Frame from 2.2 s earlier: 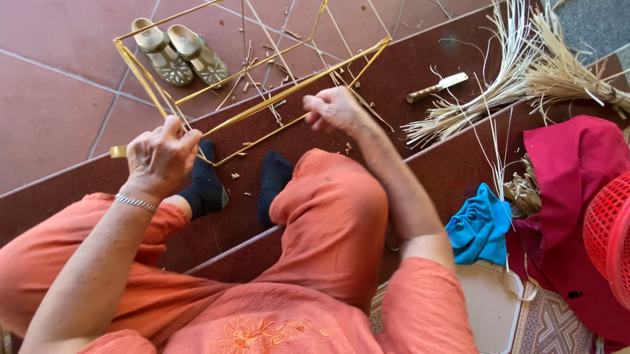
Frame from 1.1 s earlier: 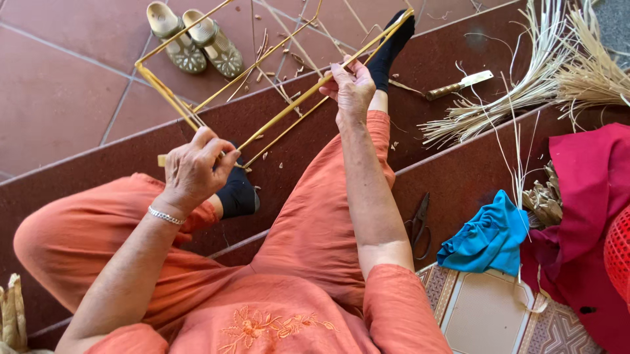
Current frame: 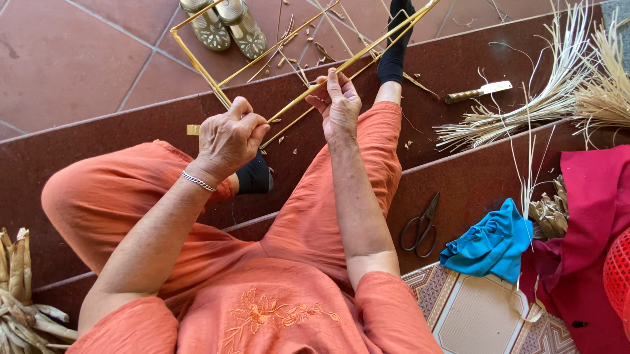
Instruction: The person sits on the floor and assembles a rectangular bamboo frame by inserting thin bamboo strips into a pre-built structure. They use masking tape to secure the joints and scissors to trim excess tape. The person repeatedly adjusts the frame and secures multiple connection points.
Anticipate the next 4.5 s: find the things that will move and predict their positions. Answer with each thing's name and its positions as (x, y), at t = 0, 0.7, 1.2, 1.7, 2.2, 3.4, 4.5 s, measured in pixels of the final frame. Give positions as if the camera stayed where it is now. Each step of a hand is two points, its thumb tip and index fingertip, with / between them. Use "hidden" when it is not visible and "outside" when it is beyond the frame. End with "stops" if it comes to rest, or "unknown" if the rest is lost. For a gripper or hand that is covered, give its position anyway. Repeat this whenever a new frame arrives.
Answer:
rectangular frame of thin yellow-taped rods: (295, 49) (296, 51) (301, 44) (304, 44) (307, 39) (288, 82) (279, 93)
left hand: (269, 128)/(261, 129) (268, 128)/(255, 133) (264, 126)/(261, 127) (268, 128)/(262, 130) (270, 131)/(261, 132) (261, 143)/(261, 135) (254, 137)/(249, 135)
right hand: (334, 73)/(331, 73) (309, 96)/(299, 103) (344, 63)/(339, 59) (355, 54)/(350, 61) (373, 48)/(380, 35) (286, 108)/(282, 115) (425, 223)/(437, 220)

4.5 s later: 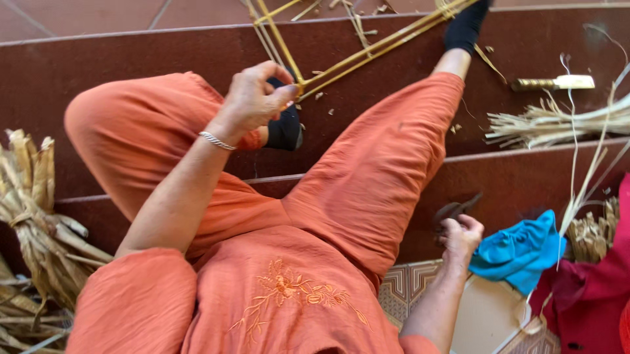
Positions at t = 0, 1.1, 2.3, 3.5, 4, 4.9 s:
rectangular frame of thin yellow-taped rods: (335, 39) (367, 4) (351, 3) (297, 9) (321, 41) (321, 74)
roll of yellow tape: hidden hidden (297, 111) (140, 29) (153, 7) (303, 170)
black scissors: (455, 211) (296, 125) (444, 239) (441, 231) stops
left hand: (295, 88)/(290, 85) (293, 90)/(286, 89) (302, 104)/(298, 104) outside outside (299, 169)/(302, 164)
right hand: (449, 215)/(462, 213) (321, 130)/(314, 108) (432, 235)/(456, 232) (400, 62)/(430, 27) (335, 137)/(341, 111) (334, 171)/(328, 159)

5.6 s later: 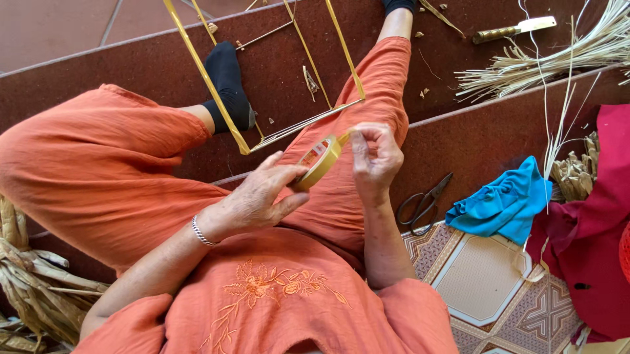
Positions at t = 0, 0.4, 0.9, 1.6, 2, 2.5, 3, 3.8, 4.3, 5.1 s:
roll of yellow tape: (316, 164) (319, 148) (308, 149) (242, 174) (234, 164) (231, 158) (234, 156) (242, 143) (216, 154) (256, 138)
left hand: (306, 198)/(306, 170) (330, 164)/(326, 140) (309, 173)/(310, 153) (257, 164)/(234, 167) (251, 150)/(224, 158) (252, 147)/(224, 154) (250, 155)/(253, 146) (260, 156)/(253, 152) (258, 154)/(260, 151) (261, 161)/(250, 135)
right hand: (354, 133)/(356, 137) (370, 105)/(371, 105) (361, 99)/(380, 86) (362, 97)/(377, 99) (359, 99)/(373, 102) (360, 97)/(366, 100) (352, 109)/(351, 102) (347, 100)/(357, 101) (313, 135)/(304, 133) (318, 129)/(311, 122)

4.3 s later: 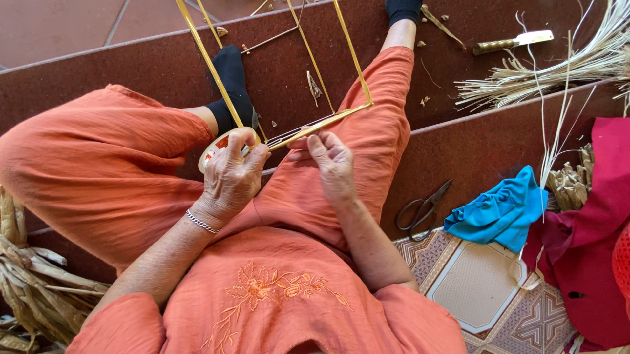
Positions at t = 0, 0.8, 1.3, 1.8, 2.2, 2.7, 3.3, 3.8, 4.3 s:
rectangular frame of thin yellow-taped rods: (281, 67) (287, 64) (292, 56) (289, 40) (280, 33) (280, 30) (285, 38) (278, 45) (272, 48)
roll of yellow tape: (219, 153) (259, 139) (261, 148) (256, 162) (261, 158) stops
left hand: (262, 154)/(265, 151) (265, 160)/(256, 135) (235, 116)/(246, 107) (254, 118)/(252, 116) (225, 74)/(236, 67) (189, 32)/(215, 29) (199, 24)/(203, 27) (350, 64)/(356, 64) (366, 57)/(364, 63)
right hand: (317, 137)/(307, 134) (321, 131)/(314, 124) (284, 158)/(284, 158) (257, 147)/(257, 137) (259, 151)/(257, 139) (258, 153)/(255, 139) (276, 160)/(279, 143) (377, 98)/(379, 97) (379, 97)/(368, 103)

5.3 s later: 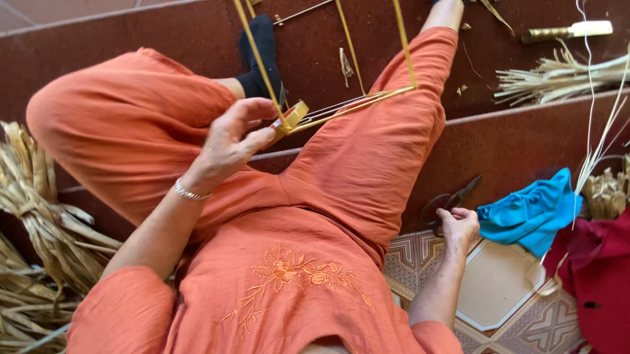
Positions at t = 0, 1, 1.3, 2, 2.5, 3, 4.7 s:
rectangular frame of thin yellow-taped rods: (330, 54) (325, 44) (323, 42) (322, 43) (322, 43) (321, 27) outside
roll of yellow tape: (289, 119) (269, 135) (268, 138) (274, 140) (279, 129) (286, 116) outside
black scissors: (449, 205) (325, 187) (314, 175) (308, 168) (454, 171) (442, 206) hidden
left hand: (270, 129)/(268, 107) (271, 135)/(267, 131) (268, 134)/(264, 133) (269, 137)/(267, 136) (278, 157)/(272, 153) (283, 120)/(274, 121) outside
right hand: (440, 210)/(456, 211) (319, 203)/(311, 167) (304, 187)/(301, 153) (293, 174)/(296, 146) (435, 166)/(457, 154) (441, 200)/(462, 198) (547, 43)/outside

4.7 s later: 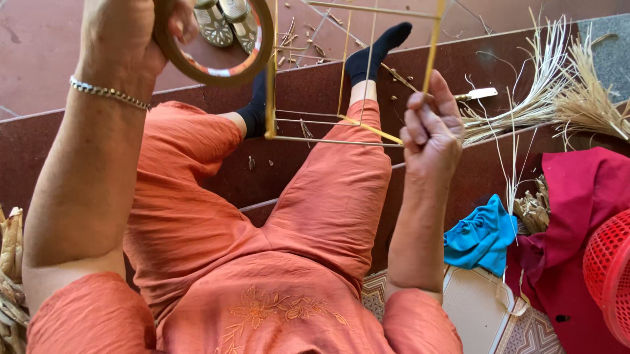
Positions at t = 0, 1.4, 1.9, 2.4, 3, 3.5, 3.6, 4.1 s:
rectangular frame of thin yellow-taped rods: (349, 64) (343, 27) (341, 15) (339, 17) (339, 32) (339, 28) (339, 27) (349, 23)
roll of yellow tape: (214, 34) (348, 130) (366, 110) (363, 114) (279, 122) (220, 74) (223, 73) (250, 70)
left hand: outside (341, 154)/(352, 103) (362, 133)/(358, 109) (353, 128)/(361, 105) (276, 115)/(277, 115) (257, 78)/(222, 78) (260, 77)/(225, 73) (272, 89)/(271, 76)
right hand: (424, 102)/(437, 70) (388, 116)/(394, 124) (419, 88)/(423, 91) (415, 90)/(437, 78) (413, 95)/(430, 84) (411, 102)/(425, 101) (411, 102)/(423, 101) (403, 106)/(407, 99)

